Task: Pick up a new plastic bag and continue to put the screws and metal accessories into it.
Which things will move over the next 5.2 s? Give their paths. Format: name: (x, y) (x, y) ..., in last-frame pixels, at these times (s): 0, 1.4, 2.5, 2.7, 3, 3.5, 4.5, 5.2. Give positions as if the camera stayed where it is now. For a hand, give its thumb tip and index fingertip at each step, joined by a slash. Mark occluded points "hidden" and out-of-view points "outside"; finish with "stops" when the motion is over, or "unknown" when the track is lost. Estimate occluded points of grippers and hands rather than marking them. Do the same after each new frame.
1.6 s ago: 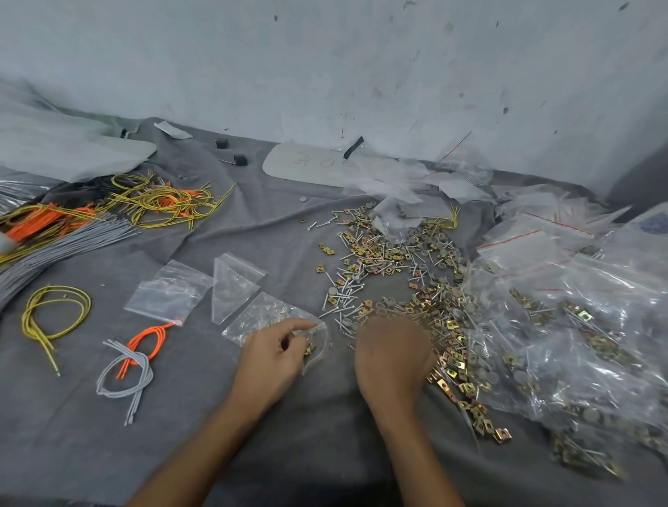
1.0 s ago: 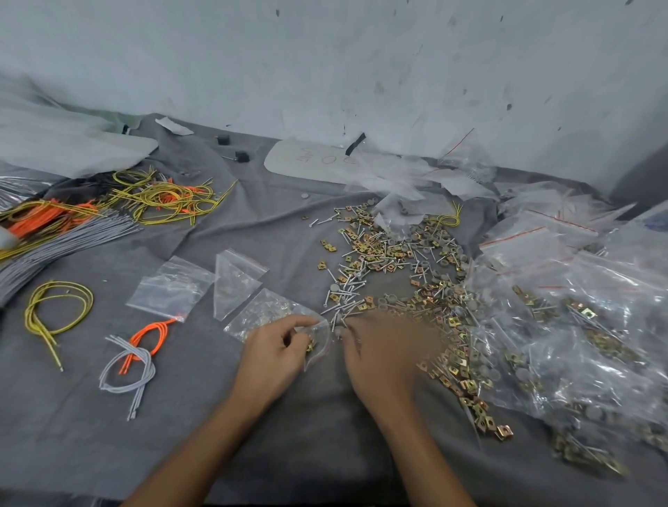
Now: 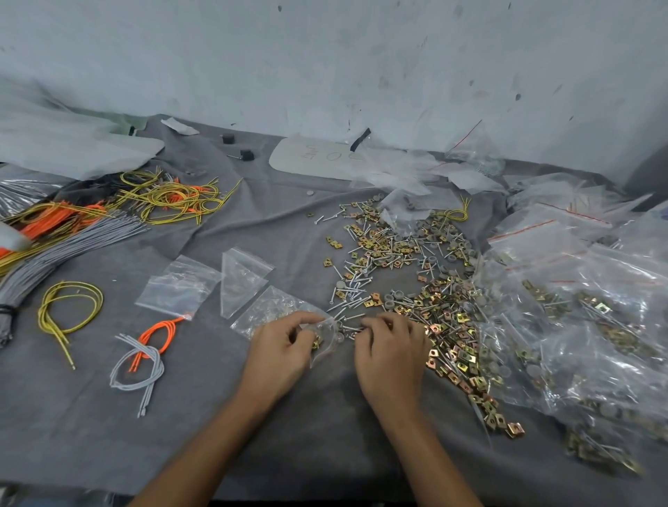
left hand: (308, 331)/(331, 316) (309, 330)/(331, 321) (307, 330)/(324, 315) (300, 327)/(318, 307) (300, 328)/(318, 309) (291, 315)/(301, 298) (301, 326)/(317, 308) (301, 325)/(317, 309)
right hand: (369, 332)/(366, 324) (373, 333)/(373, 334) (333, 343)/(327, 338) (346, 337)/(347, 333) (340, 337)/(345, 337) (356, 329)/(354, 323) (357, 310)/(355, 300) (386, 292)/(386, 291)

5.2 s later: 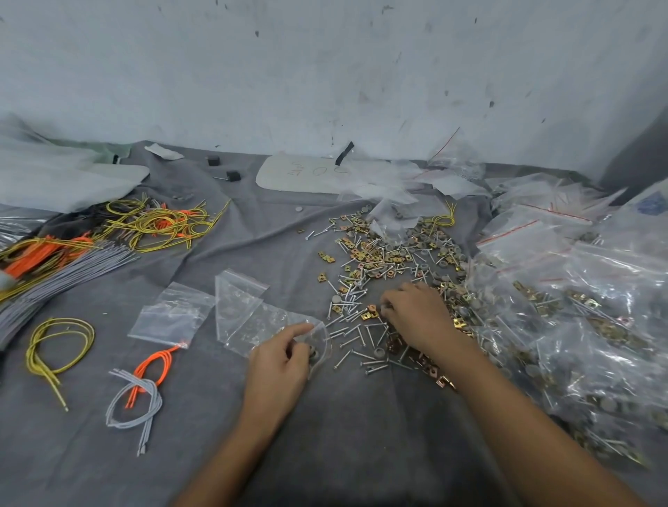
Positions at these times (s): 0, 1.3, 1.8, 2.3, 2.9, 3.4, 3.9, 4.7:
right hand: (382, 303)/(381, 302) (327, 354)/(312, 342) (402, 298)/(397, 297) (409, 283)/(406, 282) (317, 354)/(315, 350) (320, 353)/(321, 352) (354, 343)/(351, 336) (356, 330)/(358, 334)

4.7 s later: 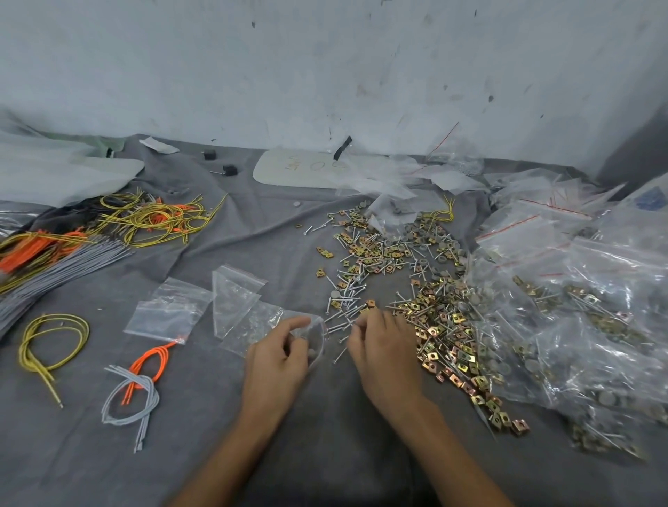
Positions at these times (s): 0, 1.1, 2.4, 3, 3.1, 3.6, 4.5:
right hand: (355, 325)/(357, 329) (313, 359)/(304, 341) (323, 342)/(316, 336) (320, 347)/(317, 339) (318, 348)/(312, 340) (318, 350)/(309, 332) (349, 340)/(352, 346)

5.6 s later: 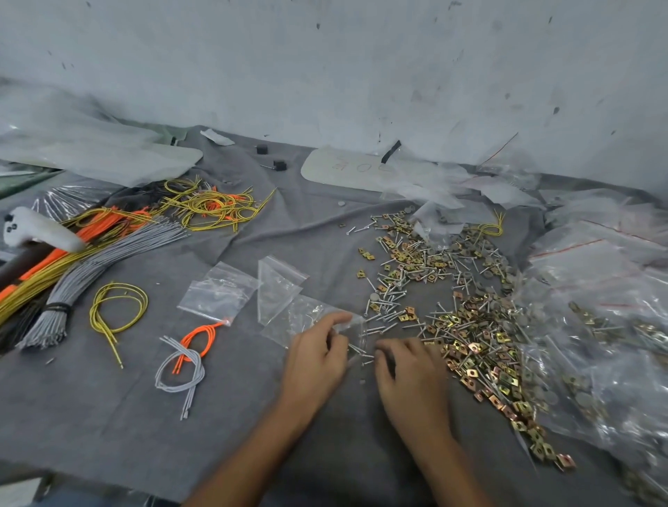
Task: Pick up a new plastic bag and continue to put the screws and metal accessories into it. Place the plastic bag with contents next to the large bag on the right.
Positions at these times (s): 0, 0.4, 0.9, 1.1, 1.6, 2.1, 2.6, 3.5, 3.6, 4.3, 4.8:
clear zip bag with red seal line: (312, 321) (311, 320) (314, 321) (318, 328) (309, 336) (406, 309) (444, 307) (431, 383) (430, 386) (602, 371) hidden
left hand: (338, 336)/(354, 316) (335, 335)/(349, 313) (340, 335)/(352, 312) (343, 338)/(350, 311) (321, 288)/(343, 264) (355, 265)/(367, 258) (387, 219)/(397, 229) (459, 306)/(455, 312) (431, 295)/(430, 302) (464, 356)/(463, 335) (283, 317)/(283, 297)
right hand: (381, 356)/(378, 349) (383, 358)/(381, 358) (373, 351)/(369, 339) (381, 348)/(373, 314) (352, 322)/(351, 314) (455, 247)/(449, 259) (504, 233)/(507, 256) (450, 308)/(467, 324) (470, 312)/(483, 326) (650, 349)/(613, 367) outside

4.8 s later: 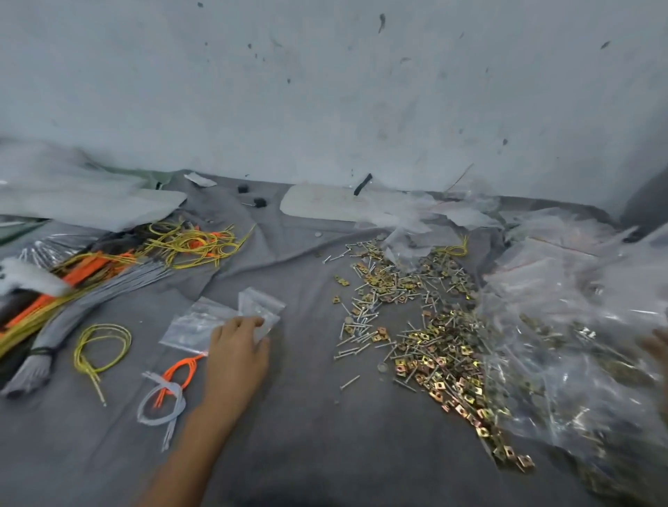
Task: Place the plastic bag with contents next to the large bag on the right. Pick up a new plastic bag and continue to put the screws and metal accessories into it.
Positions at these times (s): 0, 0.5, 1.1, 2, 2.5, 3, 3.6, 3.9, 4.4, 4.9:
small clear plastic zip bag: (258, 313) (295, 320) (301, 359) (309, 348) (298, 351) (274, 366) (280, 355) (302, 340) (292, 331) (293, 332)
left hand: (261, 345)/(261, 327) (285, 339)/(295, 332) (282, 326)/(283, 317) (323, 411)/(323, 389) (299, 389)/(303, 361) (298, 383)/(297, 363) (295, 375)/(308, 358) (313, 352)/(320, 340) (306, 357)/(313, 341) (319, 355)/(323, 349)
right hand: (657, 311)/(659, 303) (378, 375)/(382, 350) (329, 376)/(328, 379) (316, 374)/(334, 390) (312, 381)/(329, 384) (313, 385)/(325, 380) (322, 364)/(329, 371) (358, 322)/(355, 311) (361, 321)/(363, 322) (359, 351)/(352, 348)

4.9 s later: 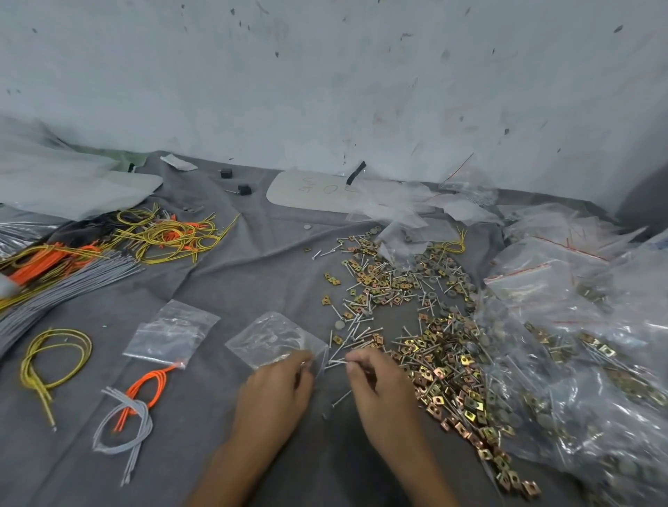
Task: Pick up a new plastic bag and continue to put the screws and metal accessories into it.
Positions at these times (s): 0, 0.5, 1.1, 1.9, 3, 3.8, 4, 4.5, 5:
left hand: (307, 366)/(311, 359) (309, 380)/(314, 347) (300, 375)/(310, 346) (293, 370)/(309, 344) stops
right hand: (352, 364)/(344, 361) (333, 378)/(330, 367) (310, 374)/(311, 373) (355, 339)/(356, 335) (339, 357)/(330, 358) (314, 374)/(301, 363) (366, 345)/(352, 338) (370, 340)/(369, 338) (309, 366)/(302, 355)

